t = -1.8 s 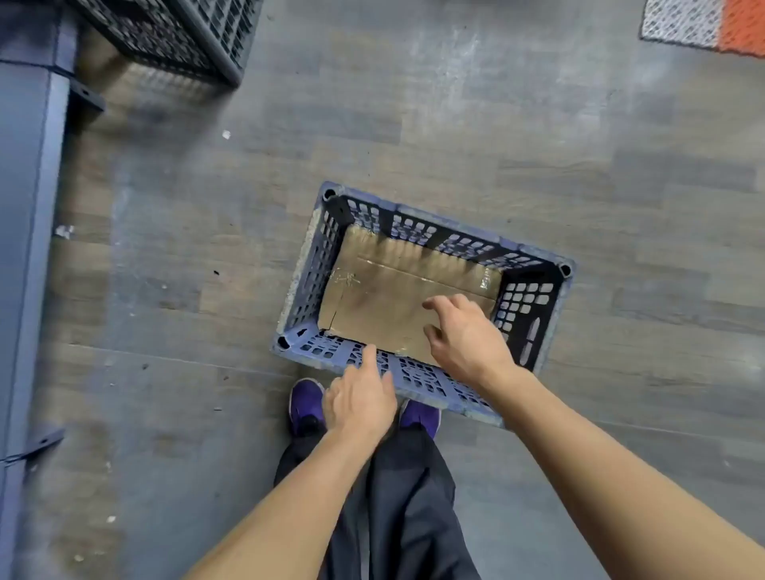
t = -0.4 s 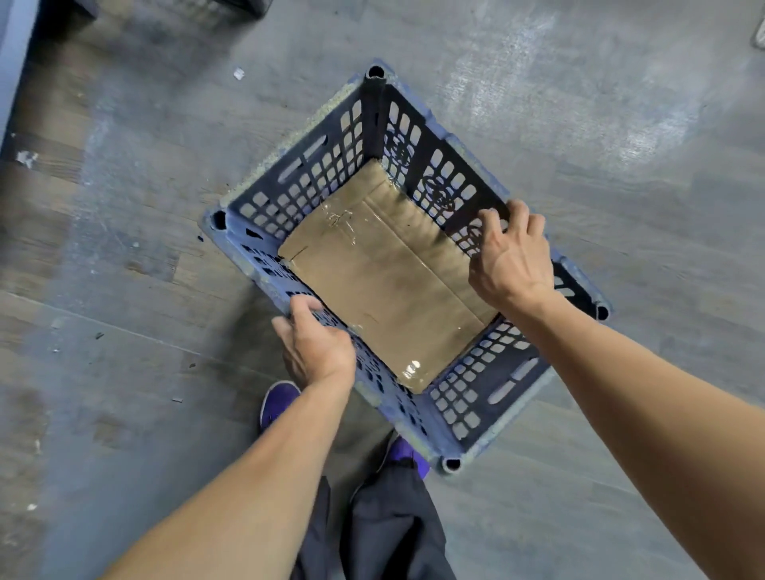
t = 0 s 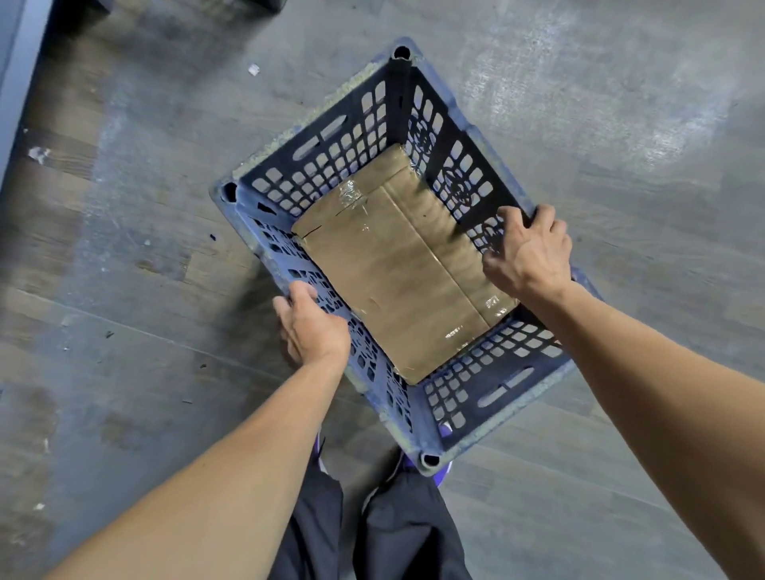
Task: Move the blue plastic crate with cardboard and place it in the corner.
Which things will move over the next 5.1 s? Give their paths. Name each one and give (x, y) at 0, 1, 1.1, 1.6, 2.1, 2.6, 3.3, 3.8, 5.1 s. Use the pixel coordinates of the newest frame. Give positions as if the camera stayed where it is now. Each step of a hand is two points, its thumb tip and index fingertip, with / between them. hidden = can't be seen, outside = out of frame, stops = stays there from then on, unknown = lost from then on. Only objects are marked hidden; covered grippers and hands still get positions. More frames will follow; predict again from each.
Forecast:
blue plastic crate with cardboard liner: (406, 257) outside hidden hidden hidden hidden hidden hidden hidden
left hand: (320, 320)/(316, 297) (63, 70)/outside unknown
right hand: (491, 252)/(508, 215) outside unknown

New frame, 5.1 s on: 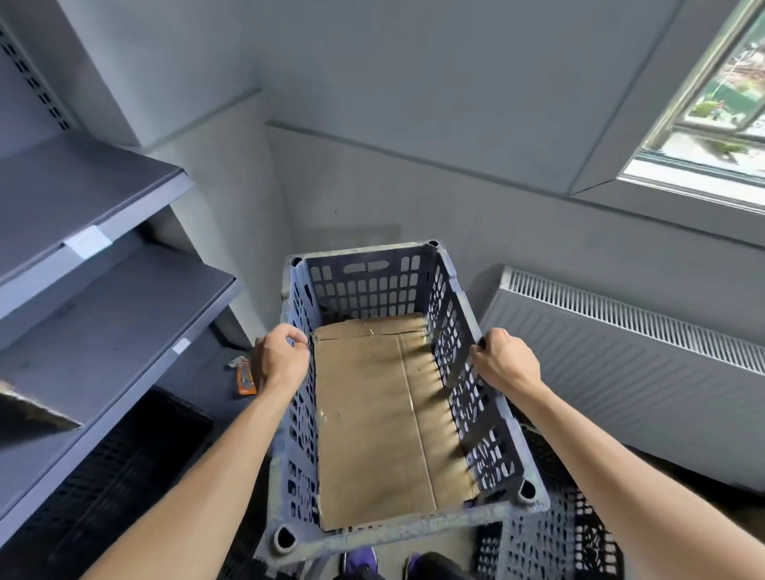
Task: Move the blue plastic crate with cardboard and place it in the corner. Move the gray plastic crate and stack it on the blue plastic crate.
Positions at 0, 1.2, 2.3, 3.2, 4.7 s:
blue plastic crate with cardboard liner: (388, 401) (378, 351) (373, 371) (366, 370) (350, 355)
left hand: (294, 350)/(305, 345) (310, 323)/(321, 313) (336, 359)/(337, 355) (346, 359)/(344, 360) (407, 388)/(403, 381)
right hand: (480, 344)/(488, 353) (411, 263)/(416, 263) (388, 305)/(391, 304) (377, 314)/(376, 310) (417, 376)/(418, 370)

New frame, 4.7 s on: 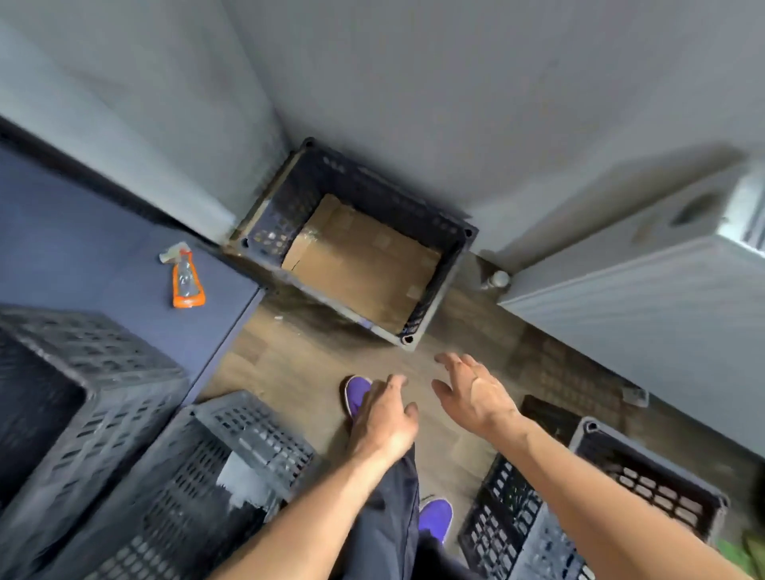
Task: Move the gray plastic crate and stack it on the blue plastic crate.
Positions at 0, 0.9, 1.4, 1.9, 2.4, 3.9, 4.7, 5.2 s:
empty gray plastic crate: (592, 508) (592, 508) (592, 508) (592, 508) outside outside outside (433, 520)
left hand: (412, 399)/(407, 375) outside/(602, 570) (590, 563)/(591, 527) (566, 571)/(567, 524) (553, 552)/(553, 522) (530, 549)/(542, 568) (406, 507)/(427, 523) (242, 399)/(264, 403)
right hand: (436, 380)/(440, 356) outside outside outside outside outside outside (604, 364)/(608, 325)

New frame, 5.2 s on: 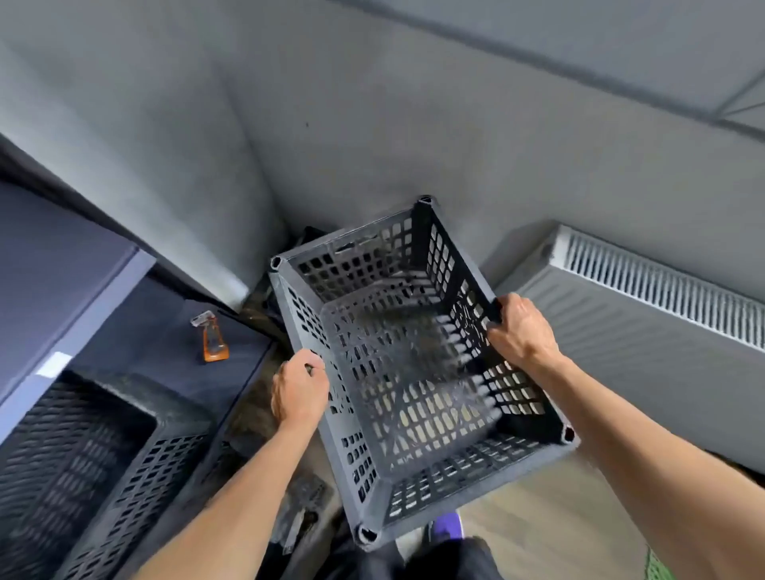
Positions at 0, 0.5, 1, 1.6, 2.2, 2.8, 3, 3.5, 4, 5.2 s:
empty gray plastic crate: (412, 368) (390, 306) (365, 284) (340, 274) (345, 259) (340, 259) (339, 260) (341, 259) (339, 261) (350, 294)
left hand: (309, 369)/(322, 370) (305, 340)/(316, 333) (303, 333)/(309, 321) (296, 314)/(298, 304) (301, 309)/(304, 300) (300, 306)/(303, 296) (300, 307)/(304, 298) (311, 309)/(306, 300) (364, 332)/(347, 318) (401, 380)/(389, 363)
right hand: (496, 330)/(497, 312) (450, 258)/(448, 248) (408, 232)/(402, 226) (381, 223)/(377, 219) (379, 203)/(371, 206) (381, 212)/(370, 209) (382, 214)/(369, 206) (386, 232)/(376, 201) (383, 261)/(373, 246) (408, 376)/(408, 346)

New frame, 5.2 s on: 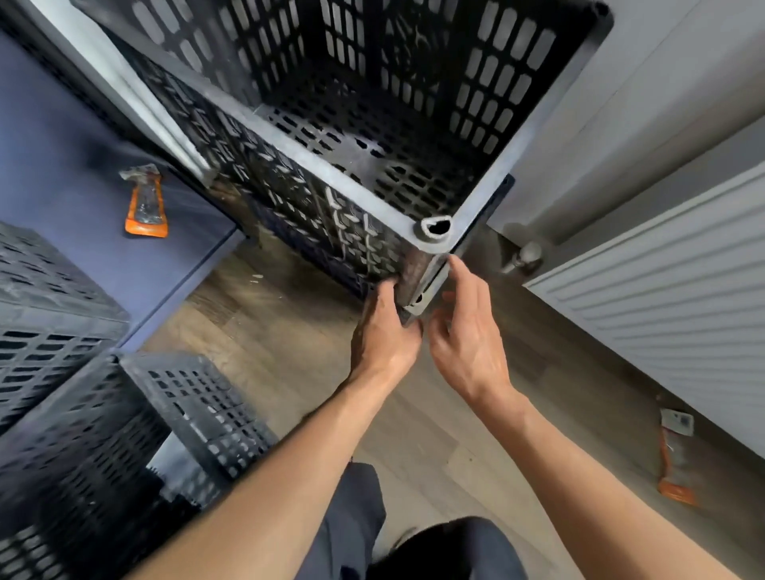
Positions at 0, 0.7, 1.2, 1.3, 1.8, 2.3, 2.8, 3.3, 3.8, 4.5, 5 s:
empty gray plastic crate: (359, 126) (367, 157) (364, 145) (364, 145) (367, 146) (368, 149) (368, 153) (362, 161) (361, 152) (375, 167) (368, 162)
left hand: (422, 318)/(407, 283) (409, 308)/(383, 267) (419, 318)/(387, 270) (414, 313)/(384, 268) (416, 308)/(384, 267) (409, 311)/(393, 262) (349, 237)/(348, 224) (357, 191)/(356, 210) (360, 194)/(336, 208) (374, 208)/(351, 226) (368, 209)/(340, 213)
right hand: (440, 314)/(454, 253) (404, 302)/(438, 264) (401, 311)/(423, 258) (401, 309)/(424, 267) (403, 306)/(428, 266) (406, 311)/(429, 269) (404, 309)/(433, 275) (405, 309)/(432, 270) (415, 308)/(438, 272) (414, 317)/(436, 281) (412, 318)/(434, 280)

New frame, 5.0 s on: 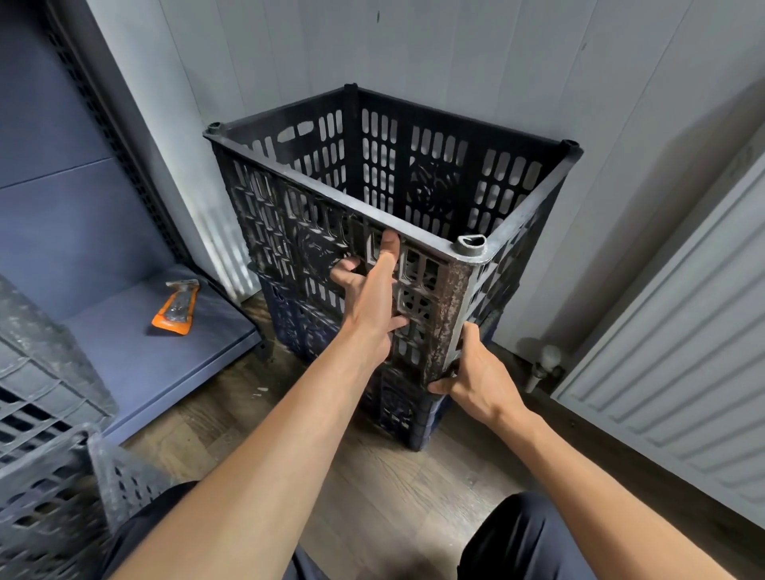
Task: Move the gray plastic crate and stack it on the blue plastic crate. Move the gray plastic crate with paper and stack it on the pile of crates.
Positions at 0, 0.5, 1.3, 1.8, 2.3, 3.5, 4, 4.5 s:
empty gray plastic crate: (388, 233) (391, 233) (397, 239) (410, 237) (409, 236) (407, 247) (418, 247) (418, 247)
left hand: (391, 238)/(363, 263) (393, 231)/(365, 261) (388, 246)/(346, 242) (484, 268)/(440, 239) (480, 270)/(445, 242) (420, 286)/(401, 210) (334, 364)/(316, 326) outside
right hand: (433, 388)/(454, 338) (433, 384)/(451, 330) (445, 365)/(461, 313) (431, 349)/(462, 337) (430, 353)/(462, 336) (444, 388)/(465, 356) (324, 431)/(323, 406) outside

